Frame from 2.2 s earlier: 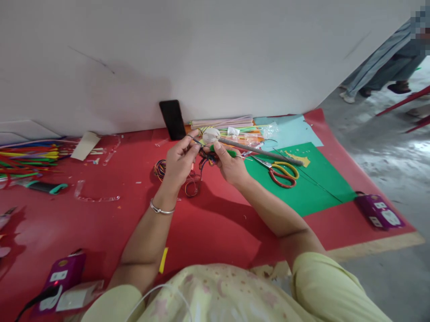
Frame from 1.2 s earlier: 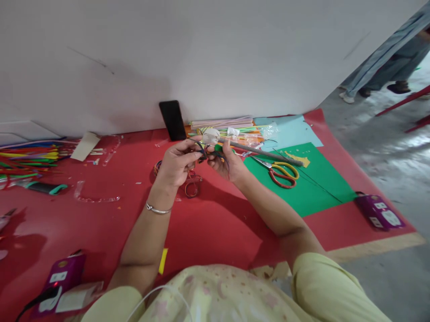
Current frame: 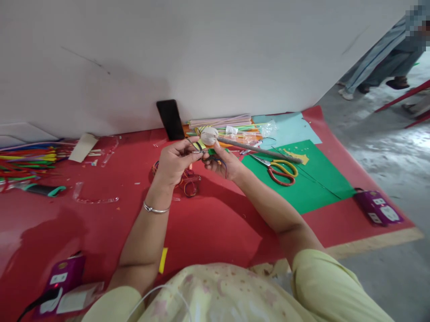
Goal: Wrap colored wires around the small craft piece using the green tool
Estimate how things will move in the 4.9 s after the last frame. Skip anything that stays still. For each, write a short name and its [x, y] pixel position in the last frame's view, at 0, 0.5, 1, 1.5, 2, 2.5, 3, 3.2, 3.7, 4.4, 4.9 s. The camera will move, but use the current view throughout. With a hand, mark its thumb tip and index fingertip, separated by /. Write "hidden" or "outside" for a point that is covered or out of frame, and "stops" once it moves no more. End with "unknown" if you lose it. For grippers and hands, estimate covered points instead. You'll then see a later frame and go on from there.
green-handled hook tool: [212, 152] [213, 153] [215, 152] [213, 140] [211, 136] [209, 138] [211, 139] [210, 139] [211, 144] stops
small multicolored cord craft piece: [204, 157] [202, 158] [203, 154] [198, 150] stops
left hand: [205, 155]/[200, 140] [202, 161]/[202, 143] [203, 154]/[199, 139] [199, 148]/[191, 145] [197, 143]/[189, 143] stops
right hand: [209, 137]/[205, 152] [209, 136]/[206, 153] [207, 147]/[204, 155] [201, 155]/[204, 150] [206, 152]/[210, 147] [205, 153]/[207, 150] [204, 155]/[206, 152] [202, 156]/[206, 152] [201, 156]/[205, 155] [201, 157]/[201, 158] [206, 152]/[202, 156]

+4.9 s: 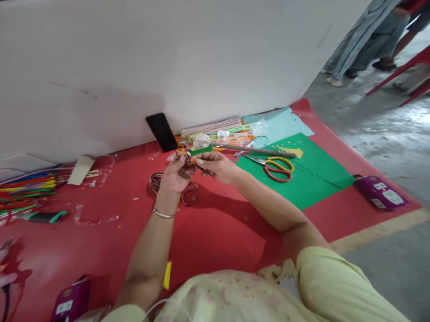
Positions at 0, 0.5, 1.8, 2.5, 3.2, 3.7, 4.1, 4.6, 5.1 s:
green-handled hook tool: [200, 151] [202, 153] [206, 154] [207, 156] [212, 156] [206, 155] [212, 161] [218, 160] [221, 157]
small multicolored cord craft piece: [189, 160] [190, 160] [191, 160] [192, 160] [196, 160] [196, 161] [202, 169] [203, 173] [202, 173]
left hand: [188, 153]/[182, 155] [191, 154]/[184, 155] [191, 156]/[184, 155] [190, 159]/[185, 156] [193, 158]/[187, 154] [194, 162]/[184, 141] [197, 173]/[196, 151] [199, 177]/[200, 155] [198, 179]/[200, 157]
right hand: [195, 161]/[194, 164] [191, 166]/[191, 165] [193, 163]/[192, 162] [192, 164]/[193, 160] [197, 153]/[198, 162] [199, 144]/[202, 156] [205, 156]/[209, 165] [210, 163]/[209, 171] [208, 163]/[209, 171]

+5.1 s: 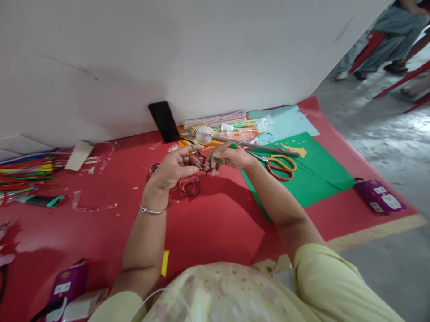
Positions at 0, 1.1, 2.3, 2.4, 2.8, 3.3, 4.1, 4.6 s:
green-handled hook tool: [226, 150] [215, 162] [208, 155] [207, 153] [213, 153] [199, 151] [202, 158] [209, 161]
small multicolored cord craft piece: [205, 165] [192, 160] [193, 161] [192, 160] [193, 157] [178, 152] [180, 167] [181, 167]
left hand: [200, 171]/[204, 149] [191, 163]/[192, 148] [189, 163]/[193, 146] [190, 161]/[191, 143] [193, 155]/[188, 135] [177, 150]/[165, 131] [176, 164]/[179, 144] [177, 167]/[181, 147]
right hand: [212, 156]/[212, 164] [206, 166]/[198, 167] [206, 149]/[203, 160] [205, 146]/[201, 156] [204, 147]/[194, 156] [184, 144]/[182, 156] [197, 154]/[187, 161] [199, 170]/[186, 162]

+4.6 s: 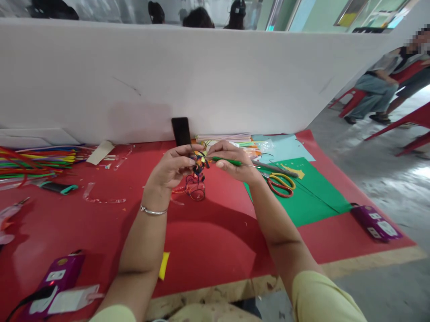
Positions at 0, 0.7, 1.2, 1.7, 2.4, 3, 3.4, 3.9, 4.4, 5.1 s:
green-handled hook tool: [224, 161] [225, 162] [231, 163] [213, 154] [223, 158] [229, 161] [217, 154] [217, 152] [217, 155] [228, 157]
small multicolored cord craft piece: [199, 165] [198, 165] [195, 169] [202, 154] [194, 165] [189, 168] [202, 156] [205, 155] [202, 160] [200, 161]
left hand: [196, 163]/[201, 149] [200, 162]/[200, 148] [196, 167]/[201, 152] [200, 153]/[198, 139] [194, 162]/[199, 146] [190, 165]/[200, 152] [207, 154]/[200, 142] [203, 153]/[198, 137] [203, 158]/[203, 149] [204, 159]/[202, 151]
right hand: [216, 167]/[204, 161] [214, 168]/[205, 162] [216, 164]/[209, 169] [218, 134]/[204, 155] [216, 159]/[205, 160] [216, 162]/[214, 171] [217, 143]/[203, 154] [218, 138]/[205, 149] [213, 141]/[207, 154] [217, 150]/[210, 162]

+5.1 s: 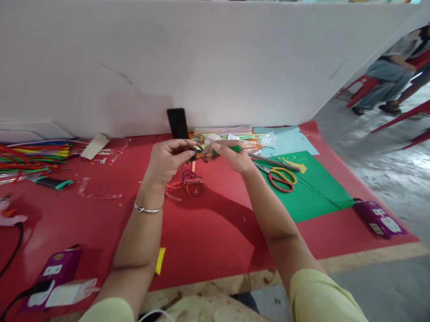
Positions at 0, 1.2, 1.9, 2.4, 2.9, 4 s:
green-handled hook tool: [225, 150] [223, 160] [208, 147] [213, 152] [217, 152] [210, 147]
small multicolored cord craft piece: [195, 156] [191, 161] [196, 147] [188, 158] [191, 155] [197, 146]
left hand: [199, 153]/[197, 144] [191, 159]/[194, 150] [193, 147]/[192, 132] [186, 153]/[194, 141] [192, 152]/[194, 141] [195, 149]/[194, 131]
right hand: [212, 143]/[206, 156] [204, 158]/[201, 165] [209, 131]/[199, 148] [208, 150]/[198, 157] [209, 150]/[198, 155] [208, 130]/[200, 149]

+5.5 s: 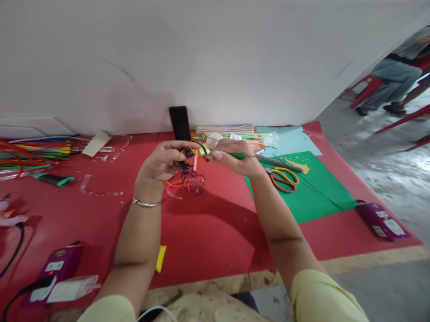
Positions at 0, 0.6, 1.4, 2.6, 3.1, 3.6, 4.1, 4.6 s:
green-handled hook tool: [228, 155] [218, 145] [214, 148] [217, 146] [217, 149] [224, 147] [224, 152] [223, 142]
small multicolored cord craft piece: [188, 159] [198, 147] [197, 152] [201, 147] [202, 145] [203, 152] [206, 160] [204, 147]
left hand: [188, 159]/[197, 147] [202, 147]/[196, 134] [194, 152]/[196, 131] [199, 147]/[186, 115] [199, 144]/[181, 113] [198, 155]/[196, 126] [202, 161]/[204, 132] [202, 149]/[181, 112]
right hand: [213, 153]/[212, 165] [212, 135]/[201, 146] [208, 137]/[200, 150] [212, 134]/[203, 147] [214, 137]/[204, 147] [226, 139]/[214, 153] [220, 141]/[218, 156] [217, 128]/[211, 142]

